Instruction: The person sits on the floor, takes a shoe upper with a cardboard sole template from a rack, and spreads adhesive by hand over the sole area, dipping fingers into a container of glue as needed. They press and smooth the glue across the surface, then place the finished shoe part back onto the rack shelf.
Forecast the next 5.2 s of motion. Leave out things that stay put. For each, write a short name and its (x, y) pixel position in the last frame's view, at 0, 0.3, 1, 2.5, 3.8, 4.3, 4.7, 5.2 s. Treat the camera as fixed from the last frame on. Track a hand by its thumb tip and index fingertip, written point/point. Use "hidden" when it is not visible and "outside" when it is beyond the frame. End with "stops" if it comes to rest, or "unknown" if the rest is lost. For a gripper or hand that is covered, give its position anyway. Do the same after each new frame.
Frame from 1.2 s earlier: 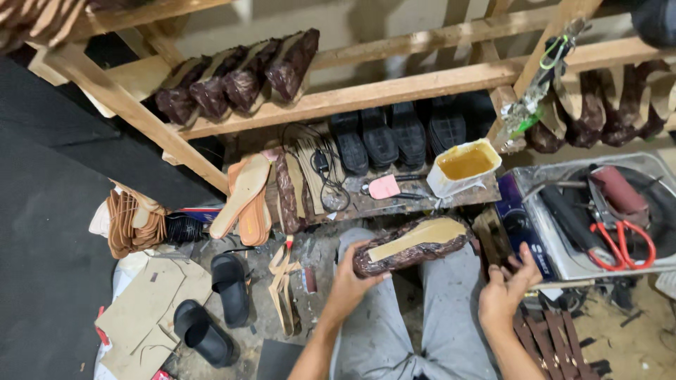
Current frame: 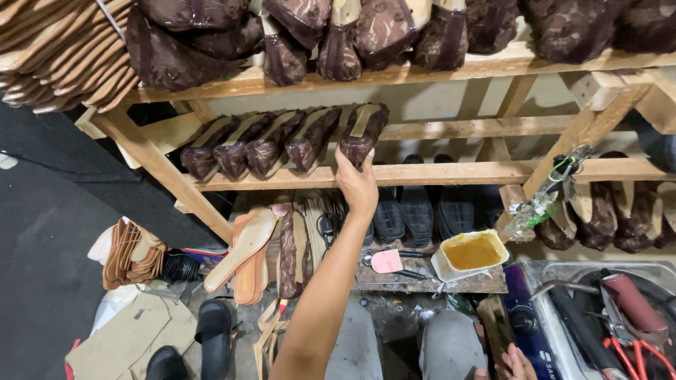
brown patterned shoe upper with cardboard sole: (362, 132) (359, 133) (357, 136) (358, 135) (367, 133) (357, 133) (371, 132) (378, 138)
left hand: (371, 153)/(344, 141) (368, 152)/(344, 142) (362, 158)/(344, 145) (361, 156)/(339, 146) (365, 162)/(350, 146) (357, 157)/(344, 150) (358, 167)/(349, 144) (366, 179)/(361, 153)
right hand: (487, 346)/(519, 327) (481, 354)/(515, 333) (478, 352)/(513, 336) (479, 354)/(509, 338) stops

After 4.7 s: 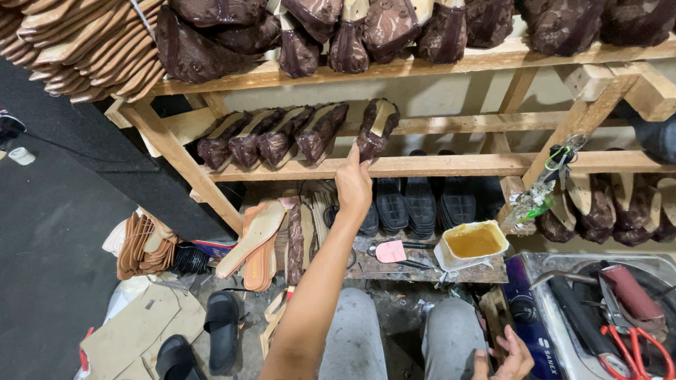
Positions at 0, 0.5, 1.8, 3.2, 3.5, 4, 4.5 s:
brown patterned shoe upper with cardboard sole: (321, 131) (321, 131) (323, 129) (321, 133) (328, 145) (334, 197) (331, 201)
left hand: (364, 163)/(355, 140) (372, 174)/(367, 149) (331, 143)/(306, 137) (324, 159)/(300, 143) (327, 177)/(303, 156) (322, 242)/(296, 218) (330, 249)/(297, 225)
right hand: (481, 350)/(511, 330) (482, 351)/(510, 330) (479, 349)/(507, 329) (478, 329)/(514, 308) (481, 335)/(511, 316) (478, 347)/(504, 326) (483, 348)/(511, 326)

